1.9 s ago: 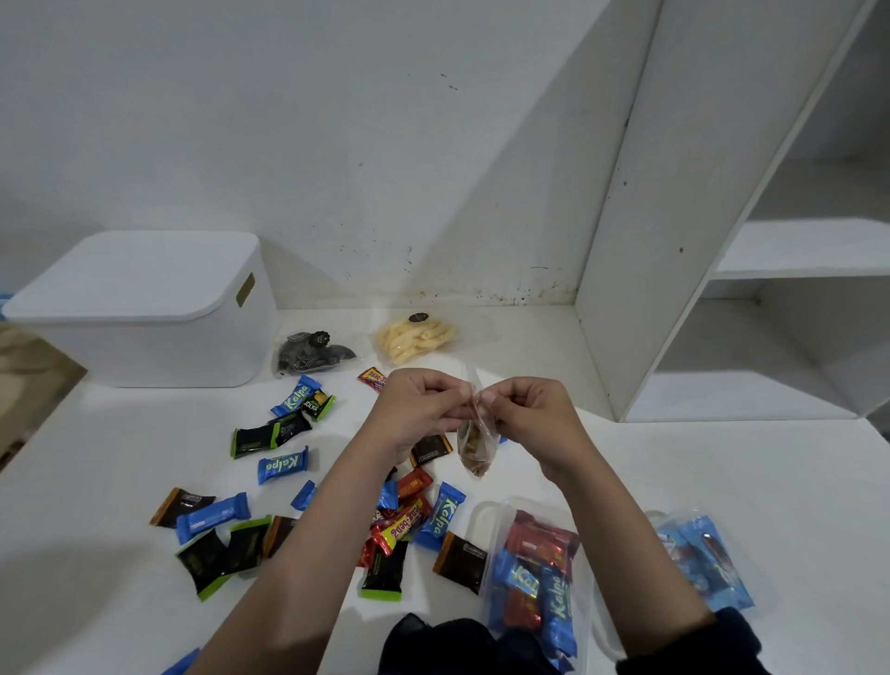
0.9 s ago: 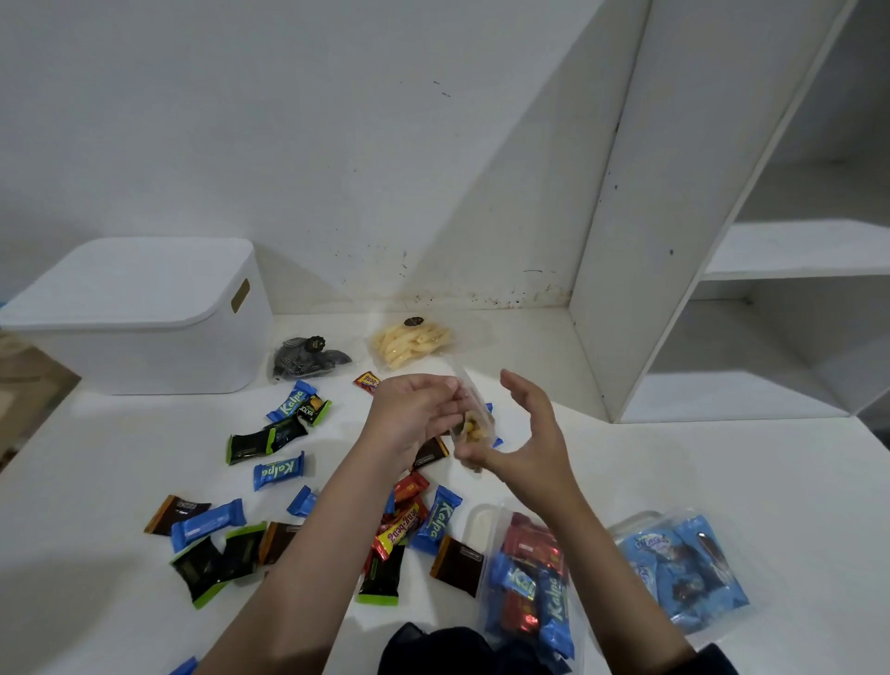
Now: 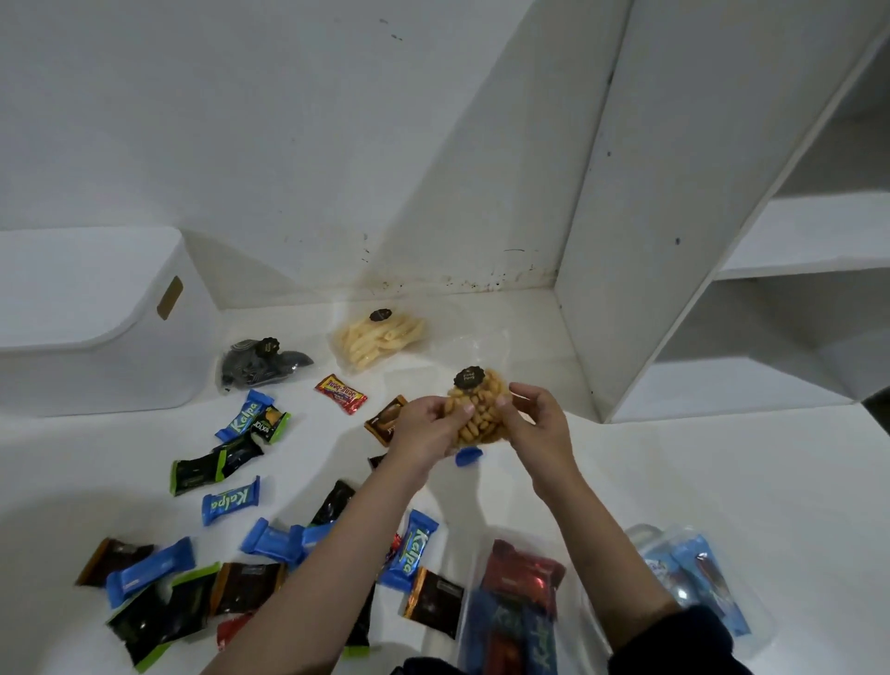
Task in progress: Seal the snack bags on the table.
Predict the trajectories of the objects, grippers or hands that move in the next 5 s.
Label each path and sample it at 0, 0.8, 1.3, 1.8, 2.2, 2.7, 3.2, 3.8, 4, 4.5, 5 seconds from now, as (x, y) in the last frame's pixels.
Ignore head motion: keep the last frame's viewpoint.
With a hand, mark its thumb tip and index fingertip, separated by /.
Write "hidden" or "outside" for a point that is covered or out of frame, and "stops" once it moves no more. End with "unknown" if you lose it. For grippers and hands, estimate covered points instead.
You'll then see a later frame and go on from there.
clear bag of small golden snacks: (477, 404) (499, 390) (509, 383) stops
clear bag of yellow stick snacks: (378, 337) (378, 337) (392, 339) (419, 367) (427, 428) (422, 500) (408, 484) (393, 487) (396, 496) stops
left hand: (470, 404)/(466, 405) (439, 350)/(427, 336) (396, 371)/(361, 327) (406, 350)/(373, 339) (360, 350)/(375, 353) (342, 387)/(361, 392) (330, 373)/(346, 386) (309, 371)/(320, 392) (306, 379)/(316, 407) (360, 398)/(357, 409) (374, 408)/(342, 378)
right hand: (500, 396)/(509, 386) (483, 348)/(493, 332) (406, 338)/(414, 343) (449, 338)/(449, 334) (474, 378)/(470, 372) (490, 370)/(483, 385) (479, 360)/(480, 387) (466, 368)/(468, 405) (443, 385)/(434, 379) (444, 388)/(440, 400) (425, 402)/(420, 404)

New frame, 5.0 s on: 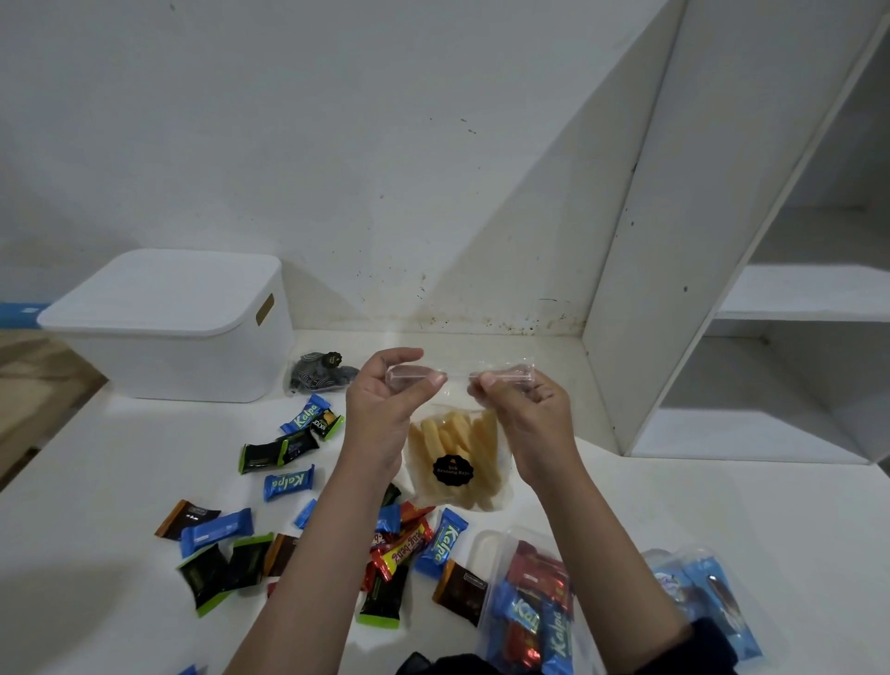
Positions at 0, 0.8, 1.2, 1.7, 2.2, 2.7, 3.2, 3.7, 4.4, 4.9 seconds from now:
clear bag of yellow stick snacks: (458, 448) (465, 436) (463, 431) (423, 437) (419, 439) (411, 435) (463, 424) (457, 436) (455, 394) (454, 403)
left hand: (443, 378)/(424, 352) (454, 371)/(437, 337) (454, 363)/(437, 327) (397, 344)/(395, 320) (372, 349)/(377, 326) (391, 348)/(393, 328) (444, 368)/(441, 390) (441, 395)/(443, 397) (416, 355)/(403, 351) (435, 408)/(427, 403)
right hand: (482, 379)/(478, 379) (474, 374)/(478, 374) (472, 368)/(473, 371) (470, 366)/(443, 369) (469, 375)/(470, 383) (454, 391)/(449, 370) (444, 404)/(454, 400) (457, 404)/(450, 401) (465, 403)/(494, 390) (469, 390)/(482, 393)

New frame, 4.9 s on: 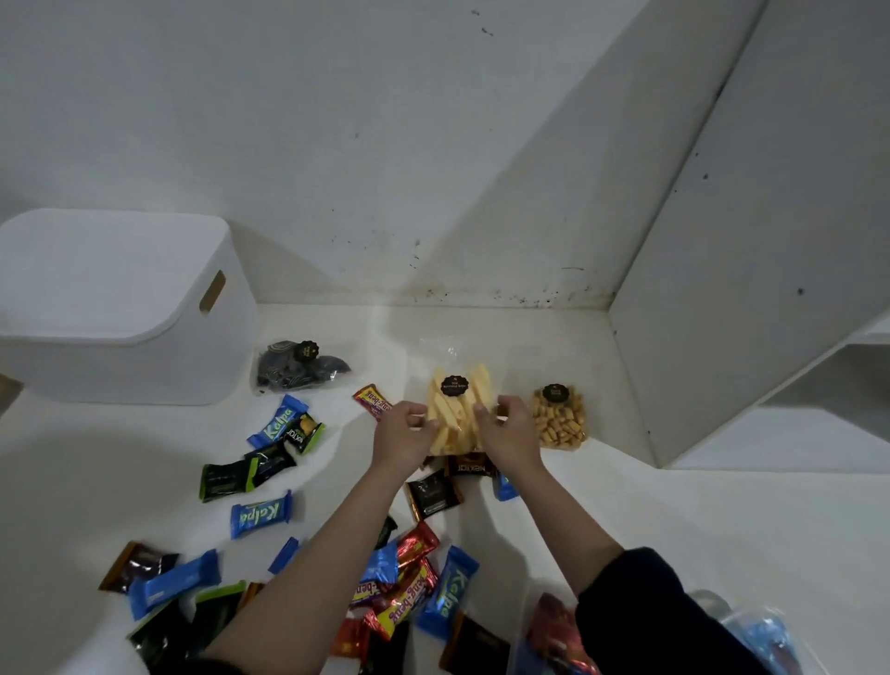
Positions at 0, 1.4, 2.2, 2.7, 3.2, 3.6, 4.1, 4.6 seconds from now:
clear bag of dark snacks: (298, 366) (291, 355) (151, 456) (5, 533) outside (13, 505) outside outside
left hand: (437, 419)/(426, 410) (299, 372)/(291, 335) (182, 435)/(137, 441) (26, 368)/(20, 384) outside (40, 367)/(32, 387) (24, 365)/(19, 382) (35, 387)/(8, 401)
right hand: (479, 400)/(493, 398) (336, 352)/(330, 353) (266, 360)/(253, 368) (130, 406)/(121, 414) (122, 396)/(92, 418) (155, 384)/(121, 402) (129, 378)/(93, 391) (52, 410)/(57, 415)

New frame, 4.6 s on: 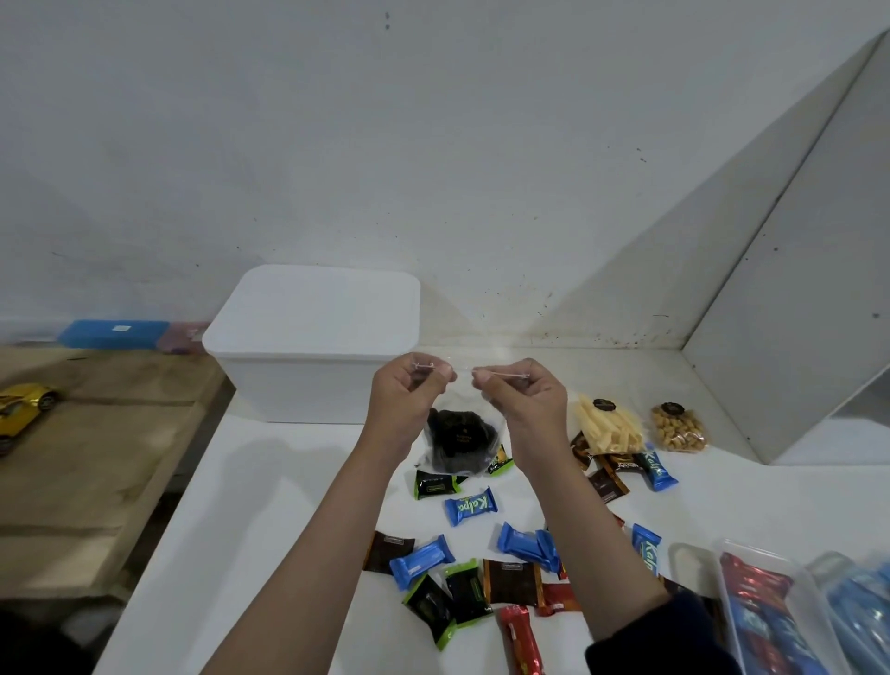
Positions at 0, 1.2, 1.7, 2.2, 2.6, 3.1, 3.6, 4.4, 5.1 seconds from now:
clear bag of dark snacks: (462, 433) (448, 445) (433, 450) (481, 457) (451, 486) (457, 472) (474, 429) (495, 427) (503, 422)
left hand: (447, 368)/(450, 372) (428, 372)/(438, 377) (425, 376)/(444, 381) (458, 396)/(459, 421) (461, 432)/(464, 437) (454, 438)/(455, 433) (457, 387)/(459, 383) (491, 433)/(477, 428) (502, 423)/(482, 410)
right hand: (476, 378)/(490, 379) (486, 371)/(480, 384) (474, 401)/(471, 378) (463, 434)/(472, 430) (467, 436)/(469, 443) (470, 433)/(462, 437) (454, 460)/(494, 408) (519, 420)/(533, 413) (526, 428)/(527, 407)

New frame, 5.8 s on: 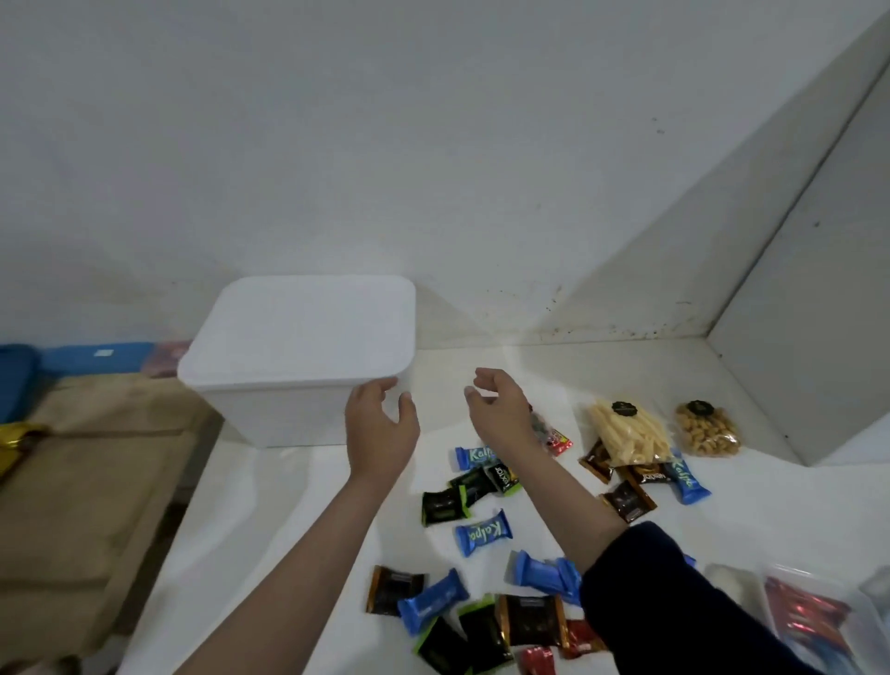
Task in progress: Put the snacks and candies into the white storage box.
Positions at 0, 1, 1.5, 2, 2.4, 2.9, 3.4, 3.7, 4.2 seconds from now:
white storage box lid: (303, 328) (311, 312) (261, 420) (204, 616) (254, 623) (283, 607) (307, 588) stops
left hand: (404, 395)/(395, 380) (223, 340)/(182, 341) (133, 457)/(110, 459) outside outside (224, 668)/(153, 654) (476, 602)/(415, 567) (535, 510)/(489, 484) (533, 425)/(501, 430)
right hand: (469, 386)/(475, 371) (377, 315)/(416, 318) (331, 435)/(375, 416) (254, 673)/(324, 613) outside/(372, 622) (344, 666)/(407, 598) (573, 626)/(598, 589) (661, 531)/(678, 514) (719, 435)/(727, 436)

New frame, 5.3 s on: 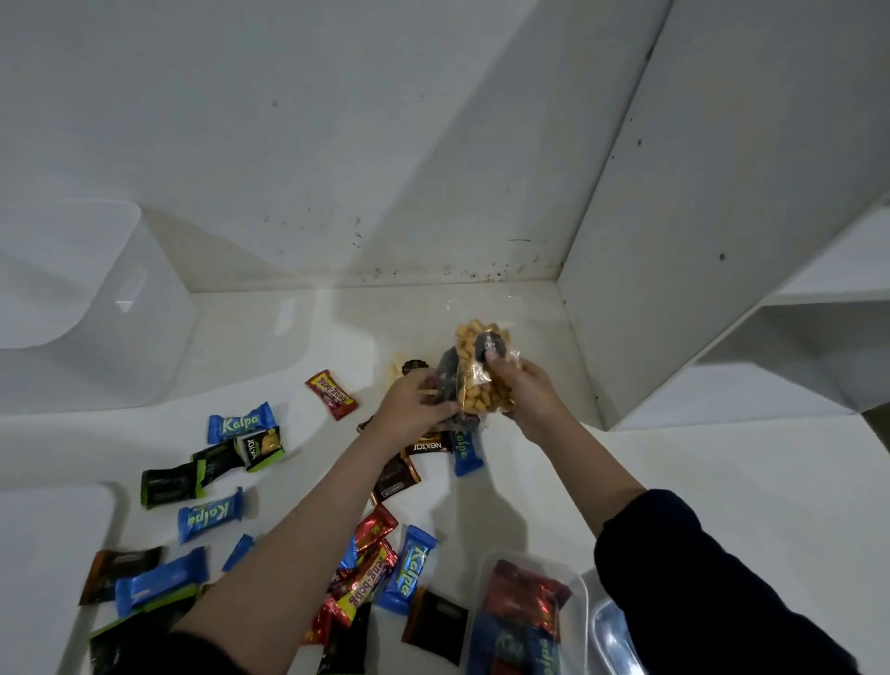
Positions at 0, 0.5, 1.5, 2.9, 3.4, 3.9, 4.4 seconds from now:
clear bag of small golden snacks: (483, 367) (508, 378) (245, 349) (195, 307) (38, 232) (6, 277) (76, 311)
clear bag of yellow stick snacks: (409, 372) (425, 387) (53, 313) (27, 309) stops
clear bag of dark snacks: (449, 381) (471, 398) (170, 377) (140, 327) outside (0, 297) (68, 315)
left hand: (458, 407)/(452, 377) (435, 381)/(393, 394) (29, 338)/(8, 302) (114, 293)/(115, 287) outside outside (23, 247)/(83, 289)
right hand: (483, 355)/(480, 361) (506, 367)/(506, 382) (185, 355)/(213, 354) (99, 289)/(188, 309) outside/(10, 219) outside (28, 257)/(61, 266)

